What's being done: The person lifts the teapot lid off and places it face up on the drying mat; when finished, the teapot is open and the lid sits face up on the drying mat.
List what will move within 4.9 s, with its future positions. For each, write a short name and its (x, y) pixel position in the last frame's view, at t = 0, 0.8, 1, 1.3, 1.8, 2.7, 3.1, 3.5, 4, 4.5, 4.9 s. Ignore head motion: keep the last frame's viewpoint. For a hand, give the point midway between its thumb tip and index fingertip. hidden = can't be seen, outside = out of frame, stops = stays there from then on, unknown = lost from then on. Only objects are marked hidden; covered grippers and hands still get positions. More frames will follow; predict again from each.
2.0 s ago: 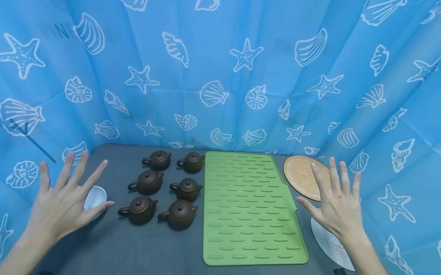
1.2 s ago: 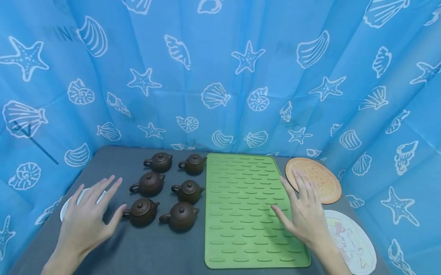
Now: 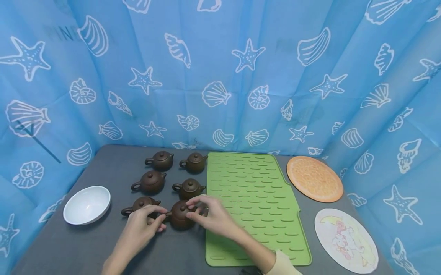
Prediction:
brown clay teapot lid: (182, 209) (181, 209) (181, 209) (185, 206) (208, 198) (222, 201) (221, 203) stops
left hand: (171, 215) (171, 215) (170, 215) (170, 215) (171, 214) (170, 214) (170, 215) (170, 215) (171, 211) (177, 192) (183, 184)
right hand: (190, 211) (185, 210) (184, 209) (191, 207) (216, 196) (225, 200) (225, 201) (222, 202) (223, 198) (213, 190) (197, 185)

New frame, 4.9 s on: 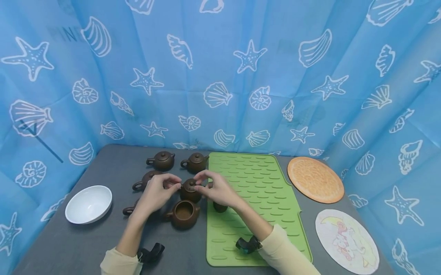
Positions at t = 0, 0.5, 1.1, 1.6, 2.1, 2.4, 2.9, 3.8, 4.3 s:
brown clay teapot lid: (191, 185) (191, 185) (192, 183) (206, 184) (225, 184) (229, 188) (236, 196) (240, 204) (240, 204)
right hand: (198, 185) (195, 184) (197, 181) (212, 183) (231, 181) (234, 185) (238, 196) (243, 203) (240, 203)

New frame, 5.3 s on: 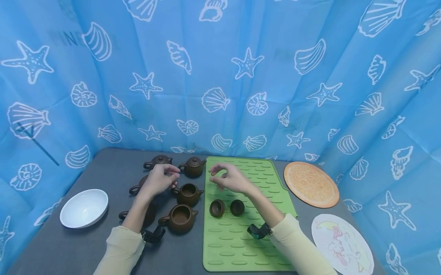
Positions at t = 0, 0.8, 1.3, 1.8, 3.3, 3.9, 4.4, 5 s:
brown clay teapot lid: (194, 162) (194, 162) (193, 162) (199, 161) (248, 198) (259, 203) (257, 207) (256, 209)
left hand: (183, 173) (185, 163) stops
right hand: (214, 176) (199, 160) (197, 160) (205, 159) (251, 194) (262, 202) (262, 206) (260, 210)

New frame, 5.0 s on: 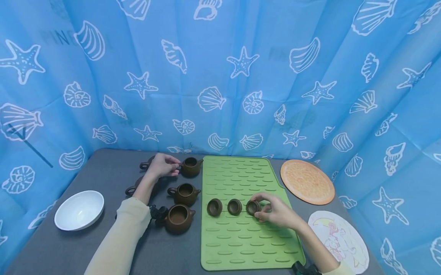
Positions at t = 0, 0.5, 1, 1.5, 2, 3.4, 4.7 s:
brown clay teapot lid: hidden hidden hidden (139, 211) (139, 211) (134, 210) (174, 196)
left hand: (182, 164) (181, 164) (179, 164) (175, 170) (164, 174) (129, 210) (129, 211)
right hand: (257, 209) (254, 205) (253, 201) (238, 192) (209, 190) (138, 208) (181, 196)

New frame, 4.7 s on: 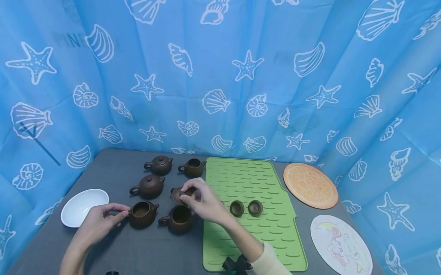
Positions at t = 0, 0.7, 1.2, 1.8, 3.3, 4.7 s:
brown clay teapot lid: (178, 196) (214, 182) (220, 183) (217, 187) stops
left hand: (133, 211) (133, 210) (133, 210) (133, 210) (136, 192) (140, 186)
right hand: (185, 196) (217, 178) (221, 183) (221, 187) (213, 179) (155, 178)

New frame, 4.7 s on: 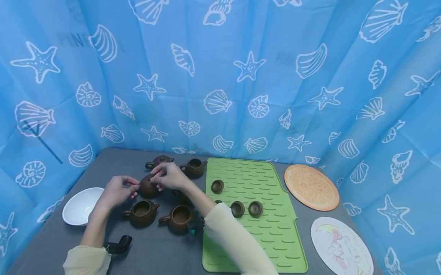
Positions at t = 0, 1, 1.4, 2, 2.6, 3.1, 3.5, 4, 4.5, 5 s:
brown clay teapot lid: (150, 181) (153, 178) (171, 177) (208, 179) (228, 179) (237, 181) (236, 185) stops
right hand: (156, 178) (159, 175) (177, 174) (214, 177) (232, 175) (239, 180) (240, 185) (240, 185) (239, 186) (241, 176)

